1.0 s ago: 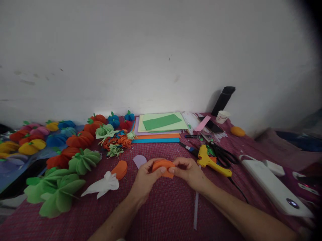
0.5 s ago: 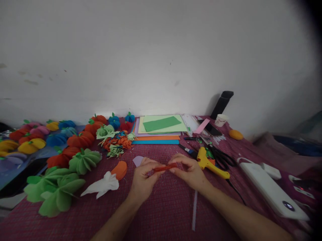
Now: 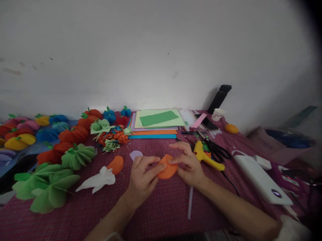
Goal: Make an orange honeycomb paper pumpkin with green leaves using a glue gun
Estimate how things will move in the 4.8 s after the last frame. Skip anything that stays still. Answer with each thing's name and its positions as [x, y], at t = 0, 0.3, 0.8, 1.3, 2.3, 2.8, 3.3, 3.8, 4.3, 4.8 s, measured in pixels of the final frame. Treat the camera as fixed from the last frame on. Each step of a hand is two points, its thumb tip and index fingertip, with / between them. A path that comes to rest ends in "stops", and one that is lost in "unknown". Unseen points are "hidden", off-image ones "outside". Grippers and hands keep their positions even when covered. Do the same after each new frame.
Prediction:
stack of folded orange paper pieces: [168, 167] [167, 168] [160, 161] [160, 157] [163, 158] [162, 159] [162, 156] [154, 175] [165, 160] [162, 158]
left hand: [157, 169]/[165, 166] [158, 171]/[165, 172] [157, 164]/[158, 162] [159, 159]/[159, 156] [164, 164]/[164, 160] [164, 166]/[164, 161] [162, 161]/[162, 160] [157, 163]/[159, 168] [153, 155]/[161, 154] [160, 161]/[162, 157]
right hand: [173, 164]/[170, 164] [174, 164]/[170, 166] [169, 164]/[168, 152] [166, 161]/[167, 154] [165, 164]/[164, 157] [163, 166]/[164, 159] [165, 164]/[167, 153] [173, 169]/[171, 148] [171, 162]/[172, 161] [166, 165]/[169, 166]

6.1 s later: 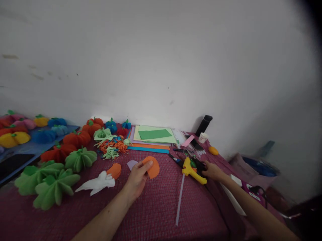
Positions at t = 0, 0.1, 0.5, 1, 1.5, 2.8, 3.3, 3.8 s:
stack of folded orange paper pieces: [152, 167] [152, 167] [152, 170] [151, 171] [152, 172] [155, 175] stops
black-handled scissors: [198, 164] [198, 163] [200, 169] [178, 181] [175, 182] [174, 179] [178, 177] [175, 181]
left hand: [153, 162]/[154, 161] [153, 162]/[154, 161] [153, 165]/[154, 164] [153, 165]/[154, 165] [155, 166]/[155, 166] [156, 167]/[155, 166] [157, 167]/[156, 167] [159, 169]/[157, 167]
right hand: [204, 172]/[200, 165] [205, 172]/[201, 165] [210, 180]/[194, 170] [177, 197]/[172, 176] [176, 201]/[174, 174] [175, 196]/[172, 174] [177, 191]/[173, 173] [177, 201]/[174, 175]

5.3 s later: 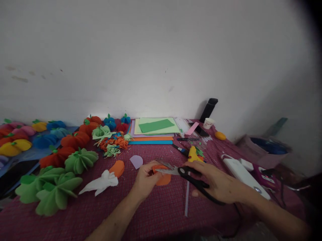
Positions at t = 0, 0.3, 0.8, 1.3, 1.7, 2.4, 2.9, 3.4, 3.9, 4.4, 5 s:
stack of folded orange paper pieces: [163, 176] [163, 178] [163, 179] [164, 178] [164, 176] [165, 178] [164, 179] [165, 180] [165, 180] [163, 175] [159, 167]
black-handled scissors: [185, 173] [184, 174] [183, 175] [185, 173] [196, 167] [188, 177] [187, 177] [187, 177] [187, 176] [189, 163] [176, 156]
left hand: [165, 172]/[168, 170] [166, 173]/[168, 171] [168, 174]/[169, 174] [167, 174]/[168, 176] [167, 171]/[168, 173] [166, 175]/[171, 173] [166, 176]/[171, 175] [167, 176]/[170, 176] [168, 175]/[170, 176] [166, 169]/[167, 169] [157, 160]/[155, 159]
right hand: [194, 194]/[184, 167] [192, 194]/[183, 168] [192, 194]/[182, 172] [193, 188]/[183, 170] [199, 182]/[189, 170] [199, 189]/[187, 170] [200, 188]/[185, 172] [198, 187]/[184, 172] [199, 181]/[185, 172] [195, 175]/[186, 164] [170, 173]/[172, 154]

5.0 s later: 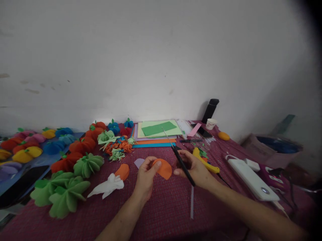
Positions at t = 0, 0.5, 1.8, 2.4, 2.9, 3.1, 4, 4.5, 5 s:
stack of folded orange paper pieces: [163, 169] [165, 169] [174, 189] [186, 201] [189, 201] [178, 188] [170, 181] [173, 187] [172, 186]
black-handled scissors: [179, 158] [174, 159] [206, 152] [201, 154] [202, 155] [201, 154] [185, 170] [190, 175] [196, 177]
left hand: [160, 162]/[159, 161] [166, 168]/[165, 163] [175, 187]/[177, 178] [189, 203]/[199, 179] [189, 203]/[201, 183] [179, 187]/[180, 170] [173, 180]/[172, 178] [176, 184]/[177, 183] [174, 183]/[175, 178]
right hand: [174, 175]/[175, 156] [171, 172]/[171, 156] [214, 148]/[211, 165] [207, 150]/[205, 167] [208, 149]/[205, 165] [204, 151]/[192, 161] [179, 186]/[180, 163] [183, 191]/[185, 170] [193, 196]/[190, 167]

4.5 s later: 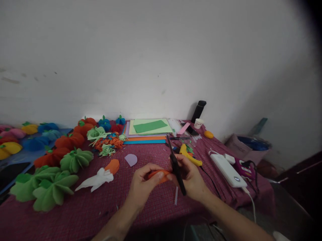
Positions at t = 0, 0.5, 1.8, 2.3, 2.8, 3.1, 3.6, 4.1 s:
stack of folded orange paper pieces: [159, 175] [158, 175] [159, 182] [159, 185] [155, 180] stops
black-handled scissors: [175, 165] [179, 166] [181, 182] [180, 181] [187, 173] [187, 177] [180, 179] [180, 179]
left hand: [162, 173]/[163, 173] [160, 172]/[162, 169] [161, 184]/[167, 183] [161, 184]/[164, 188] [159, 177]/[159, 176] [158, 174]/[158, 173] [153, 180]/[159, 177] [155, 179]/[159, 178]
right hand: [167, 179]/[171, 161] [176, 182]/[175, 159] [191, 199]/[179, 172] [190, 188]/[179, 171] [193, 189]/[181, 167] [194, 193]/[179, 172] [191, 192]/[178, 172] [190, 191]/[177, 172]

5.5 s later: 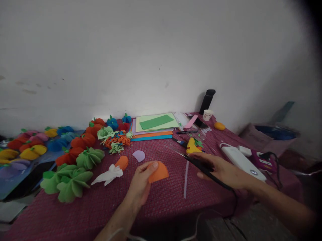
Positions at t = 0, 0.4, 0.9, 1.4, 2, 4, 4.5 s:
stack of folded orange paper pieces: [158, 171] [153, 166] [156, 159] [160, 155] [159, 156] [165, 156] [167, 158]
black-handled scissors: [196, 163] [207, 150] [209, 134] [201, 134] [200, 133] [197, 136] [197, 136]
left hand: [159, 164]/[160, 163] [154, 160]/[154, 158] [160, 158]/[157, 152] [163, 155]/[162, 153] [161, 154]/[161, 152] [167, 159]/[168, 163] [165, 160]/[167, 163]
right hand: [199, 174]/[189, 155] [209, 156]/[204, 146] [210, 137]/[214, 137] [205, 139]/[207, 137] [205, 138]/[208, 131] unknown

